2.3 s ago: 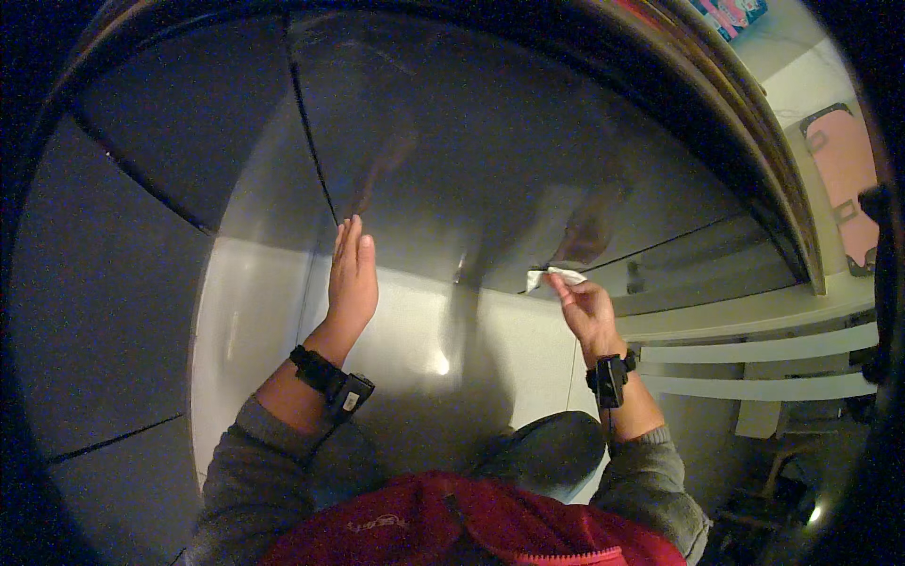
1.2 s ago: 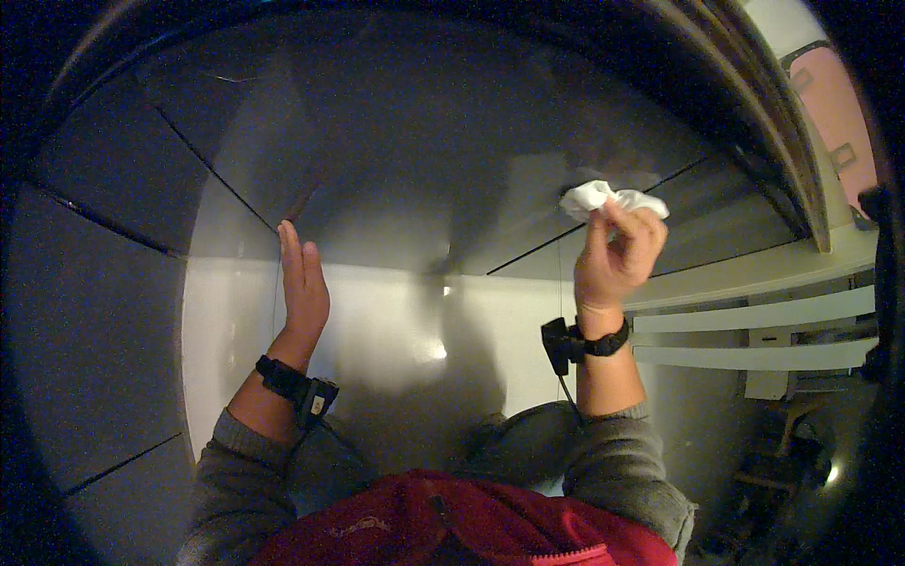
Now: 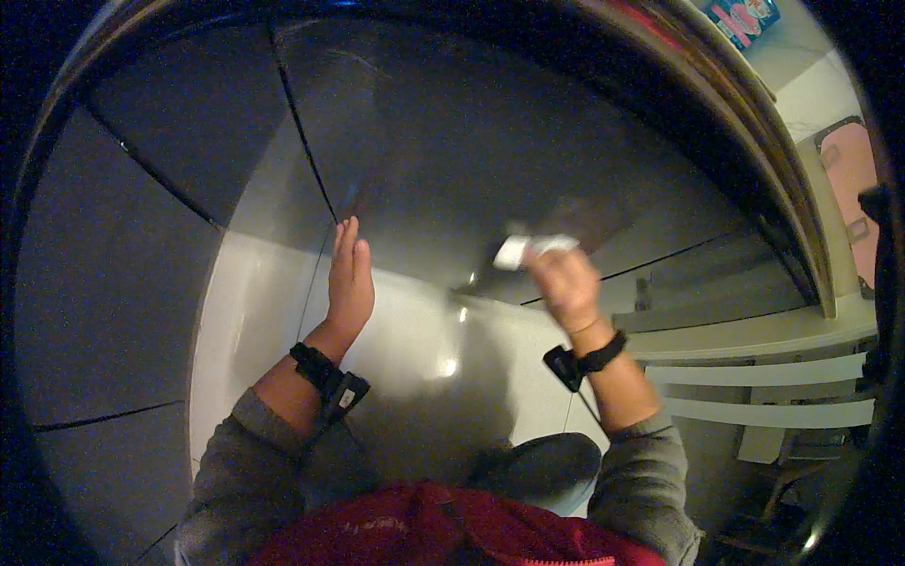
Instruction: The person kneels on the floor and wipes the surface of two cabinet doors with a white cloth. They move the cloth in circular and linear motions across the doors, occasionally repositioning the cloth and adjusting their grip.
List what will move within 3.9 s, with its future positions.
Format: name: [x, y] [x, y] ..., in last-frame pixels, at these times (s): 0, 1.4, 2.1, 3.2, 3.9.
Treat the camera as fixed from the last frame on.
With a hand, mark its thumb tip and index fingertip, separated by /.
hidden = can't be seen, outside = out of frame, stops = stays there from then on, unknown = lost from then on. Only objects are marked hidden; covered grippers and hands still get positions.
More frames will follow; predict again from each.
white cloth: [529, 249] [417, 299] [359, 268] [377, 274] [355, 279]
left hand: [362, 243]/[354, 220] [420, 293]/[415, 282] [345, 284]/[347, 269] [371, 277]/[370, 278] [353, 280]/[356, 281]
right hand: [540, 264]/[531, 258] [424, 294]/[425, 285] [575, 205]/[554, 178] [576, 232]/[556, 206] [547, 214]/[517, 182]

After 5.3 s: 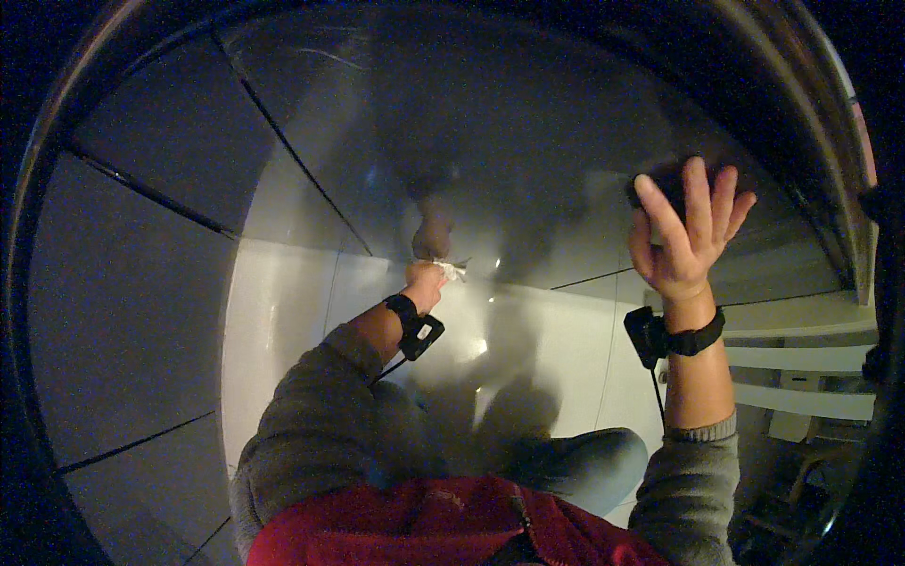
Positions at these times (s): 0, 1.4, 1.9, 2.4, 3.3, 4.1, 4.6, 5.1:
white cloth: [447, 269] [417, 264] [397, 262] [397, 257] [388, 284] [423, 254] [419, 262] [440, 265]
left hand: [434, 279]/[433, 278] [414, 276]/[416, 272] [395, 274]/[393, 274] [394, 268]/[399, 262] [383, 286]/[377, 278] [355, 245]/[400, 218] [352, 253]/[398, 226] [358, 254]/[402, 221]
right hand: [652, 206]/[635, 177] [661, 214]/[653, 183] [638, 215]/[617, 189] [644, 214]/[627, 186] [543, 302]/[537, 289] [423, 254]/[425, 256] [420, 261]/[426, 261] [439, 261]/[445, 261]

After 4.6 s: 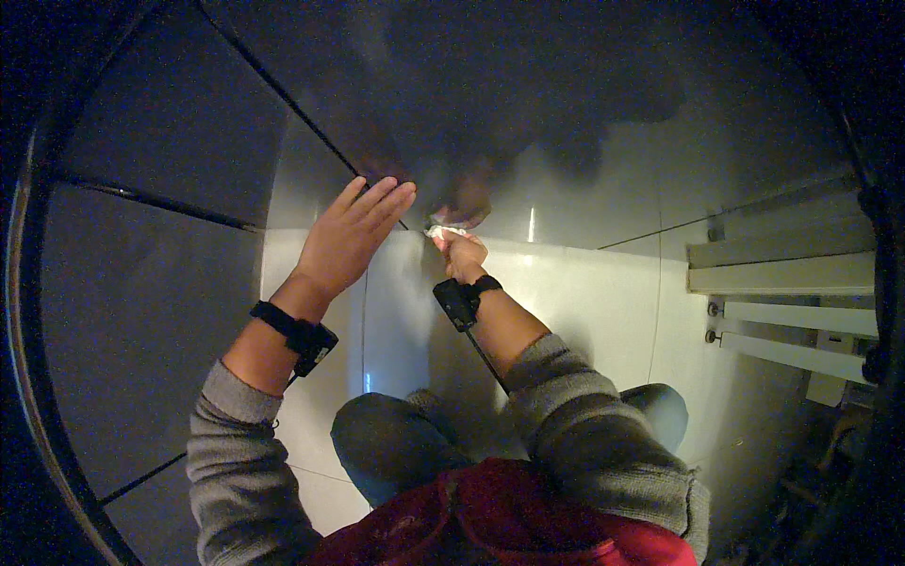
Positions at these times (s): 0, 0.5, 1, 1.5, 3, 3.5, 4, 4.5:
white cloth: [445, 232] [466, 232] [581, 239] [580, 233] [588, 224] [662, 208] [458, 240] [345, 226]
left hand: [371, 228]/[411, 193] [375, 227]/[414, 188] [375, 237]/[407, 197] [373, 239]/[401, 197] [302, 280]/[307, 255] [314, 261]/[321, 242] [348, 245]/[356, 221] [310, 241]/[311, 228]
right hand: [446, 230]/[452, 230] [464, 227]/[471, 227] [579, 239]/[577, 241] [568, 236]/[568, 239] [588, 222]/[594, 225] [659, 207]/[664, 206] [471, 244]/[474, 231] [364, 216]/[366, 205]

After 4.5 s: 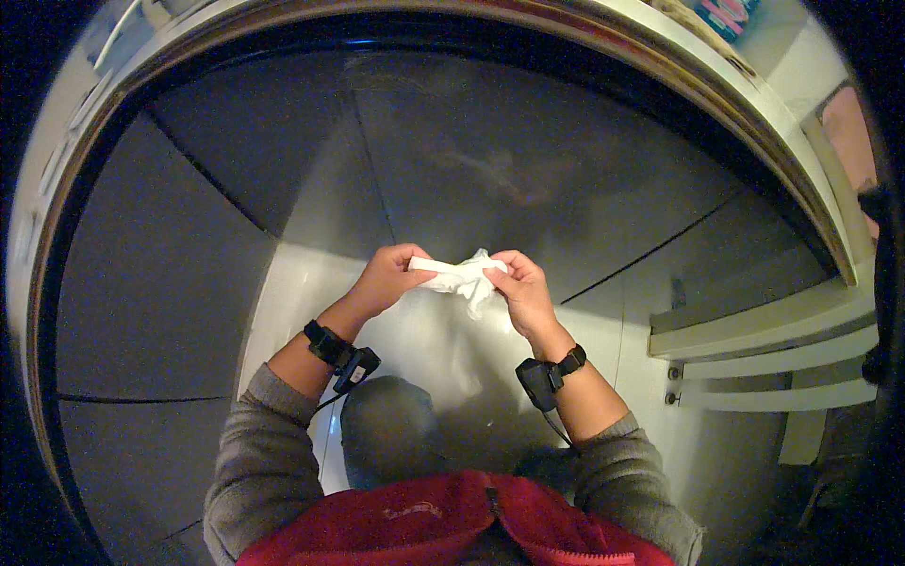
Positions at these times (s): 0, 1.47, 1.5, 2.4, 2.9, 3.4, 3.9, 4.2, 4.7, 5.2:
white cloth: [465, 277] [207, 150] [206, 151] [276, 244] [268, 255] [240, 211] [252, 238] [260, 243] [251, 242] [247, 245]
left hand: [432, 282]/[433, 273] [241, 156]/[219, 147] [244, 159]/[223, 149] [291, 224]/[283, 233] [275, 232]/[270, 237] [281, 198]/[261, 198] [278, 217]/[266, 218] [296, 230]/[283, 231] [281, 229]/[263, 228] [274, 242]/[259, 238]
right hand: [484, 273]/[485, 267] [670, 78]/[681, 8] [672, 79]/[681, 10] [678, 78]/[686, 22] [708, 84]/[717, 32] unknown

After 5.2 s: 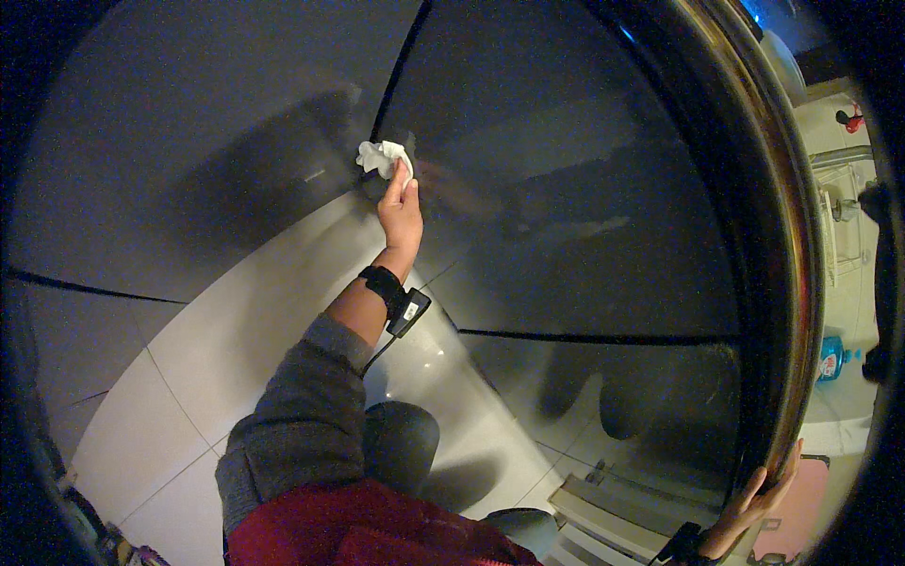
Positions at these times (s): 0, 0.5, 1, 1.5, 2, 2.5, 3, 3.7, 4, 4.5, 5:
white cloth: [385, 158] [407, 169] [513, 165] [604, 180] [647, 247] [504, 294] [502, 265] [382, 205] [366, 188] [382, 158] [415, 263]
left hand: [415, 184]/[402, 164] [449, 213]/[436, 181] [532, 238]/[529, 188] [608, 295]/[614, 220] [643, 363]/[672, 296] [537, 346]/[544, 308] [548, 330]/[551, 288] [410, 201]/[396, 189] [376, 183]/[374, 176] [434, 188]/[413, 157] [437, 253]/[420, 241]
right hand: [763, 461]/[793, 440] [760, 458]/[791, 437] [747, 431]/[779, 409] [730, 428]/[765, 407] [739, 435]/[773, 417] [745, 441]/[777, 423] [753, 445]/[782, 427] [766, 463]/[785, 455] [767, 465]/[786, 454] [758, 461]/[786, 442] [745, 442]/[783, 412]

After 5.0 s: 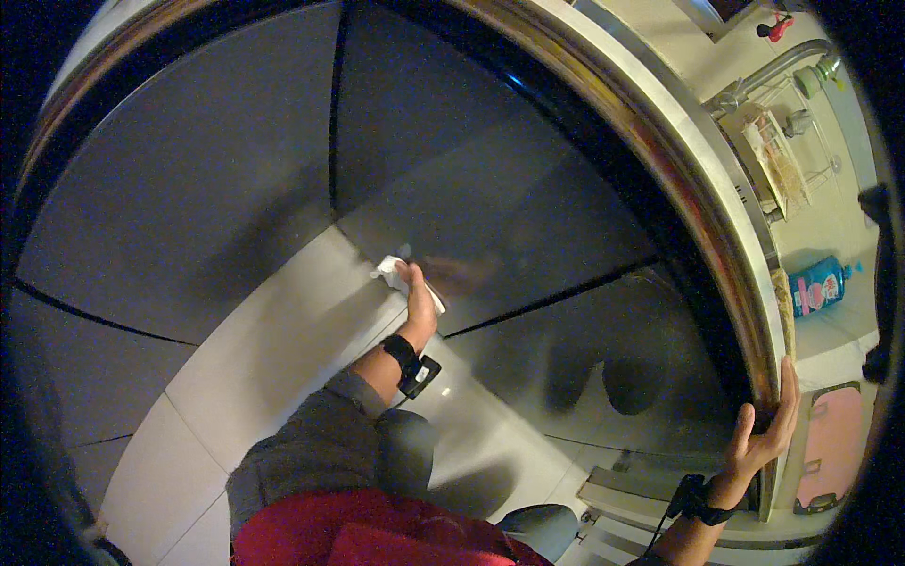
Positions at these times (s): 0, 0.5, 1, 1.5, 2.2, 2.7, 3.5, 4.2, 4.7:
white cloth: [399, 276] [380, 193] [397, 263] [414, 278] [423, 289] [406, 269] [584, 166] [440, 317] [369, 186]
left hand: [417, 263]/[402, 255] [426, 243]/[404, 222] [406, 254]/[422, 249] [458, 321]/[442, 286] [464, 323]/[447, 299] [416, 250]/[433, 250] [570, 285]/[577, 229] [469, 334]/[461, 316] [391, 186]/[384, 179]
right hand: [753, 403]/[792, 364] [758, 384]/[797, 340] [742, 389]/[791, 345] [739, 397]/[794, 350] [773, 410]/[805, 374] [767, 397]/[801, 354] [743, 396]/[782, 347] [760, 406]/[789, 367] [740, 422]/[773, 386]

